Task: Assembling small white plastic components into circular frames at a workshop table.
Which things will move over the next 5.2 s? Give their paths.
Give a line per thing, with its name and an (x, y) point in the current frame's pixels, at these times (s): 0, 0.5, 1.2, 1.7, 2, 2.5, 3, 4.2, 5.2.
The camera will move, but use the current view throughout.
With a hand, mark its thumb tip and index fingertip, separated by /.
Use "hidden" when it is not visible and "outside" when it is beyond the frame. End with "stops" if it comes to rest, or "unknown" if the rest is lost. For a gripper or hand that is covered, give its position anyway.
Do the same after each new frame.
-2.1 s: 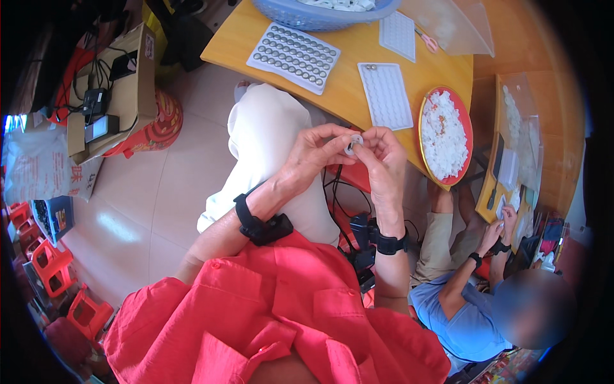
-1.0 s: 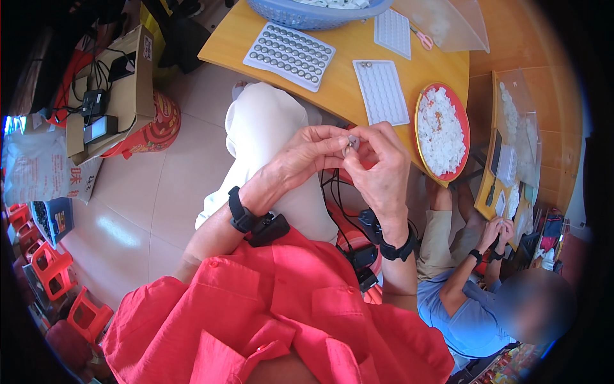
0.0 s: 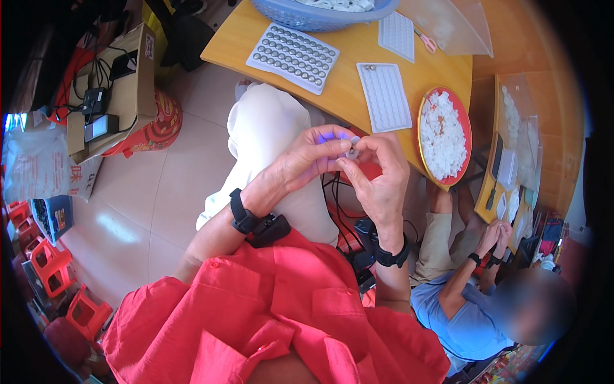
round translucent LED housing: (352, 150) (352, 153) (353, 154) (352, 158) (351, 157) (348, 157) stops
small white plastic cap: hidden hidden hidden hidden hidden hidden hidden (444, 127) (362, 159)
left hand: (343, 140)/(352, 138) (353, 161)/(355, 150) (345, 153)/(355, 147) (349, 164)/(353, 154) (349, 165)/(352, 156) (343, 155)/(351, 150) (338, 156)/(343, 153) (331, 153)/(341, 148) (334, 148)/(346, 144)
right hand: (344, 160)/(360, 147) (347, 167)/(359, 153) (355, 165)/(366, 146) (355, 170)/(357, 151) (356, 169)/(359, 152) (341, 170)/(356, 151) (336, 171)/(347, 162) (445, 131)/(447, 122) (371, 158)/(370, 147)

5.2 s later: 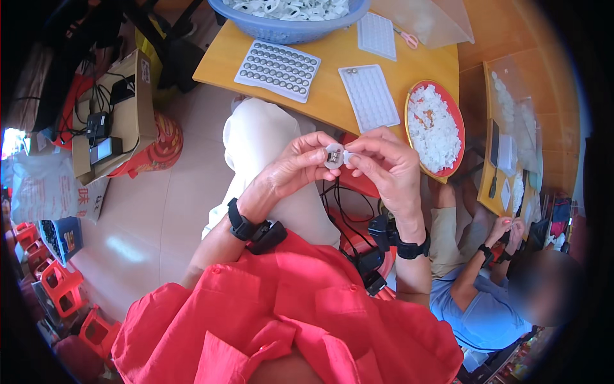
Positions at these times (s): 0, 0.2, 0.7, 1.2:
round translucent LED housing: (333, 156) (333, 161) (334, 164) (335, 170)
small white plastic cap: (348, 158) (341, 162) (335, 170) (335, 175)
left hand: (320, 151)/(333, 147) (322, 153)/(335, 150) (325, 157)/(337, 156) (329, 163)/(338, 161)
right hand: (357, 156)/(355, 146) (347, 164)/(346, 153) (348, 167)/(343, 160) (347, 168)/(346, 161)

